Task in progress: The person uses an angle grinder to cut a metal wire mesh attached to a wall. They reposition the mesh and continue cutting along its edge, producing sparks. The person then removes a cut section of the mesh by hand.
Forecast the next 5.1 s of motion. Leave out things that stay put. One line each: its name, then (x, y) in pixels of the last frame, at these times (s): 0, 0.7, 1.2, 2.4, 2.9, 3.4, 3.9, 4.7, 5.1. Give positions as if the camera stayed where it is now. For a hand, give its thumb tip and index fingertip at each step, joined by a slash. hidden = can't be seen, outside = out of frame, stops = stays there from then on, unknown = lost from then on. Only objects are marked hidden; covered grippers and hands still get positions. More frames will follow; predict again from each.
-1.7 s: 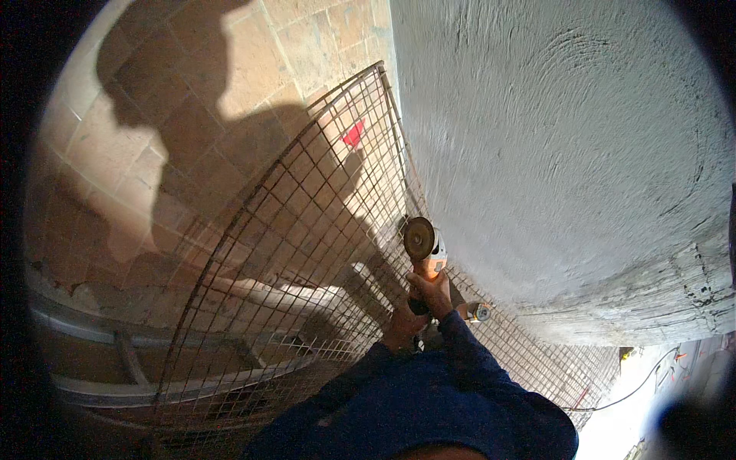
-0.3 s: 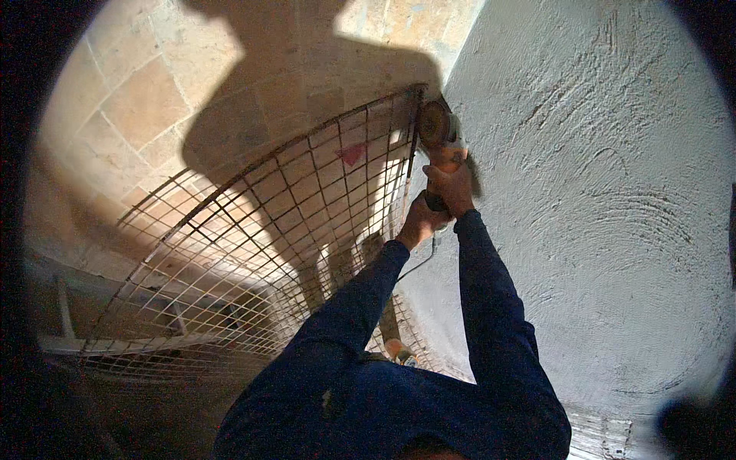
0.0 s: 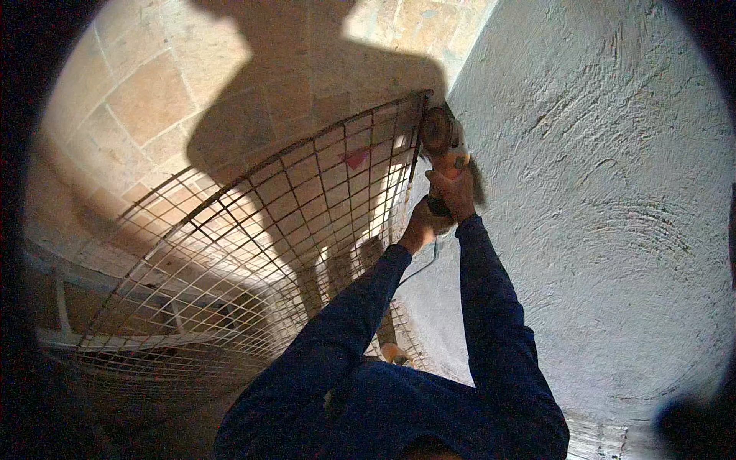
orange angle grinder: (445, 159) (447, 159) (446, 158) (445, 159) (451, 157) (450, 145) (452, 145) (453, 146) (454, 159)
left hand: (453, 216)/(448, 200) (459, 219)/(453, 198) (463, 219)/(455, 198) (461, 217)/(453, 204) (458, 215)/(448, 197) (461, 205)/(451, 188) (466, 203)/(456, 185) (465, 205)/(462, 192) (465, 220)/(455, 205)
right hand: (429, 174)/(441, 167) (430, 174)/(444, 163) (431, 173)/(442, 167) (432, 178)/(438, 173) (435, 171)/(446, 164) (435, 159)/(444, 150) (435, 159)/(448, 151) (437, 164)/(447, 156) (436, 176)/(449, 171)

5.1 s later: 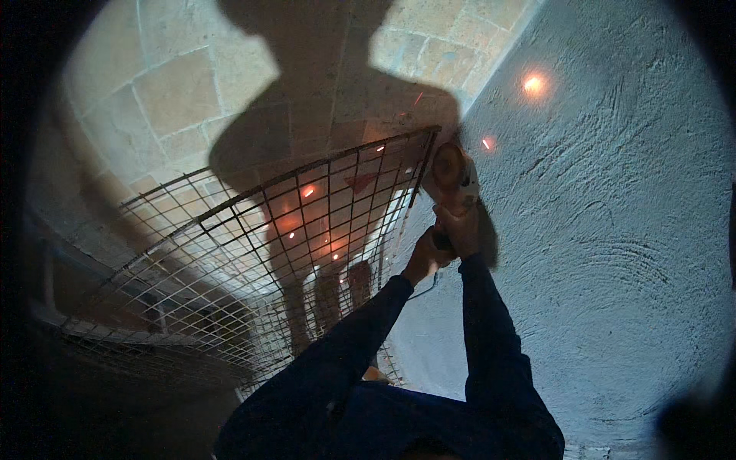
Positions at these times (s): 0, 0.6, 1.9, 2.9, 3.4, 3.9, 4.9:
orange angle grinder: (453, 192) (373, 319) (380, 414) (382, 427) (383, 420) (365, 418) (337, 421)
left hand: (458, 251)/(449, 235) (361, 369)/(350, 346) (265, 368)/(258, 358) (183, 276)/(181, 274) (192, 296)/(185, 288) outside/(333, 433) outside/(312, 438)
right hand: (436, 208)/(448, 203) (356, 330)/(360, 324) (373, 413)/(370, 409) (377, 431)/(377, 421) (379, 426)/(376, 414) (356, 420)/(353, 418) (322, 426)/(322, 426)

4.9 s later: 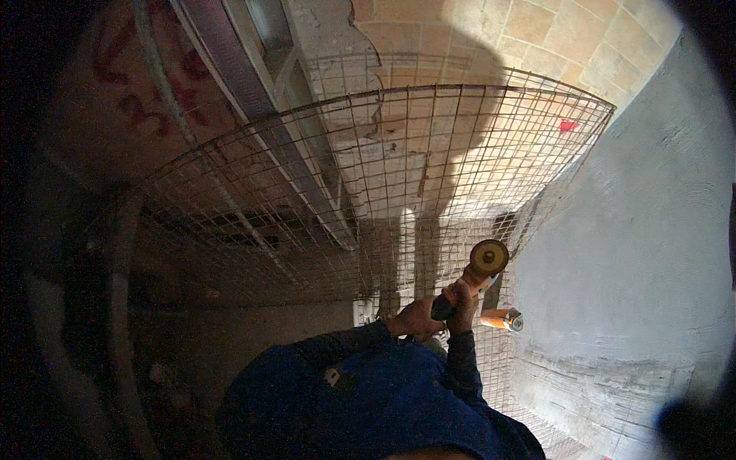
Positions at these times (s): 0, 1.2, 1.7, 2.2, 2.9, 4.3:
orange angle grinder: (474, 279) (463, 291) (472, 290) (503, 313) (469, 304) (482, 296)
left hand: (445, 326)/(438, 303) (426, 330)/(423, 311) (439, 333)/(434, 318) (464, 347)/(458, 342) (448, 327)/(441, 322) (452, 323)/(443, 313)
right hand: (459, 281)/(458, 284) (453, 292)/(449, 291) (476, 296)/(462, 284) (467, 323)/(461, 319) (458, 381)/(468, 377) (462, 377)/(469, 374)

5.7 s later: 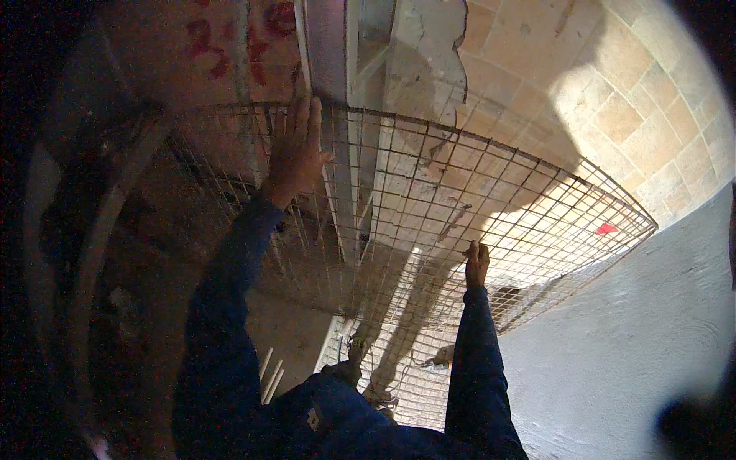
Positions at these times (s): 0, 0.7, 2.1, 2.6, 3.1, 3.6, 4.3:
wire mesh section: (489, 236) (478, 240) (490, 248) (499, 266) (493, 254) (495, 240) (504, 282)
left hand: (329, 149)/(316, 99) (314, 125)/(319, 93) (397, 115)/(393, 106) (398, 107)/(396, 100) (390, 109)/(390, 99) (397, 120)/(388, 116) (396, 114)/(395, 108)
right hand: (474, 241)/(471, 246) (474, 255)/(470, 271) (478, 263)/(468, 276) (483, 278)/(472, 296) (477, 264)/(467, 277) (479, 247)/(468, 255) (496, 280)/(491, 304)

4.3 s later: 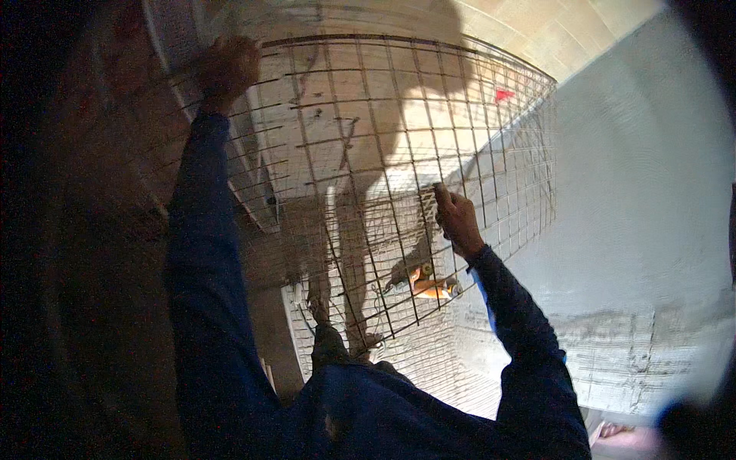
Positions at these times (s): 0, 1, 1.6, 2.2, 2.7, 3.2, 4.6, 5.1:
wire mesh section: (431, 178) (389, 143) (401, 174) (443, 198) (381, 153) (395, 168) (375, 151) (392, 156)
left hand: (252, 49)/(249, 44) (209, 70)/(201, 74) (197, 78)/(192, 67) (214, 67)/(209, 54) (190, 83)/(185, 71) (203, 78)/(197, 64) (301, 176)/(276, 162) (248, 66)/(237, 45)
right hand: (438, 186)/(442, 212) (369, 134)/(357, 141) (393, 181)/(386, 198) (442, 228)/(438, 219) (361, 171)/(359, 156) (380, 189)/(377, 182) (373, 171)/(374, 163) (376, 181)/(376, 171)

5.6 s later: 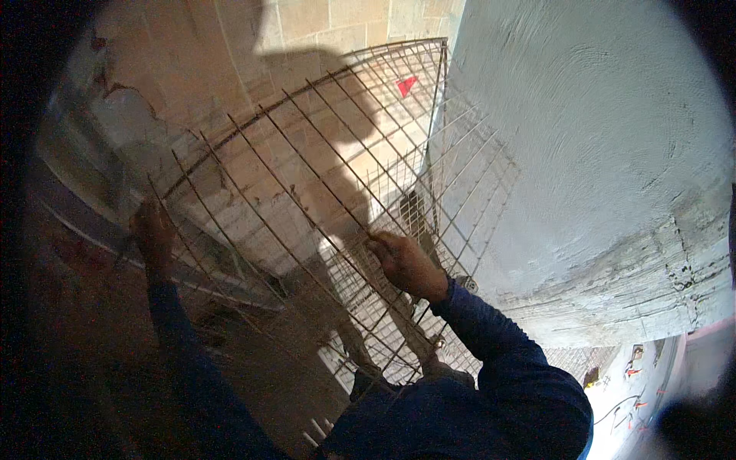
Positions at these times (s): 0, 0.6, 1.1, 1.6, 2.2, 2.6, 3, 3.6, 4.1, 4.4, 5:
wire mesh section: (351, 224) (327, 206) (355, 181) (382, 172) (340, 160) (352, 164) (387, 178) (337, 165) (377, 179) (379, 181) (329, 197)
left hand: (158, 213)/(150, 200) (221, 214)/(200, 196) (249, 113)/(239, 105) (245, 113)/(236, 113) (253, 113)/(247, 108) (243, 115)/(240, 109) (249, 120)/(235, 114) (259, 117)/(252, 117) (250, 121)/(242, 113) (250, 104)/(244, 102) (251, 336)/(240, 335)
right hand: (375, 255)/(368, 246) (372, 249)/(370, 240) (434, 229)/(424, 233) (425, 214)/(448, 207) (359, 173)/(369, 170) (386, 186)/(394, 191) (451, 185)/(458, 192) (355, 174)/(360, 178) (431, 179)/(441, 187) (437, 175)/(450, 185) (374, 168)/(378, 174)

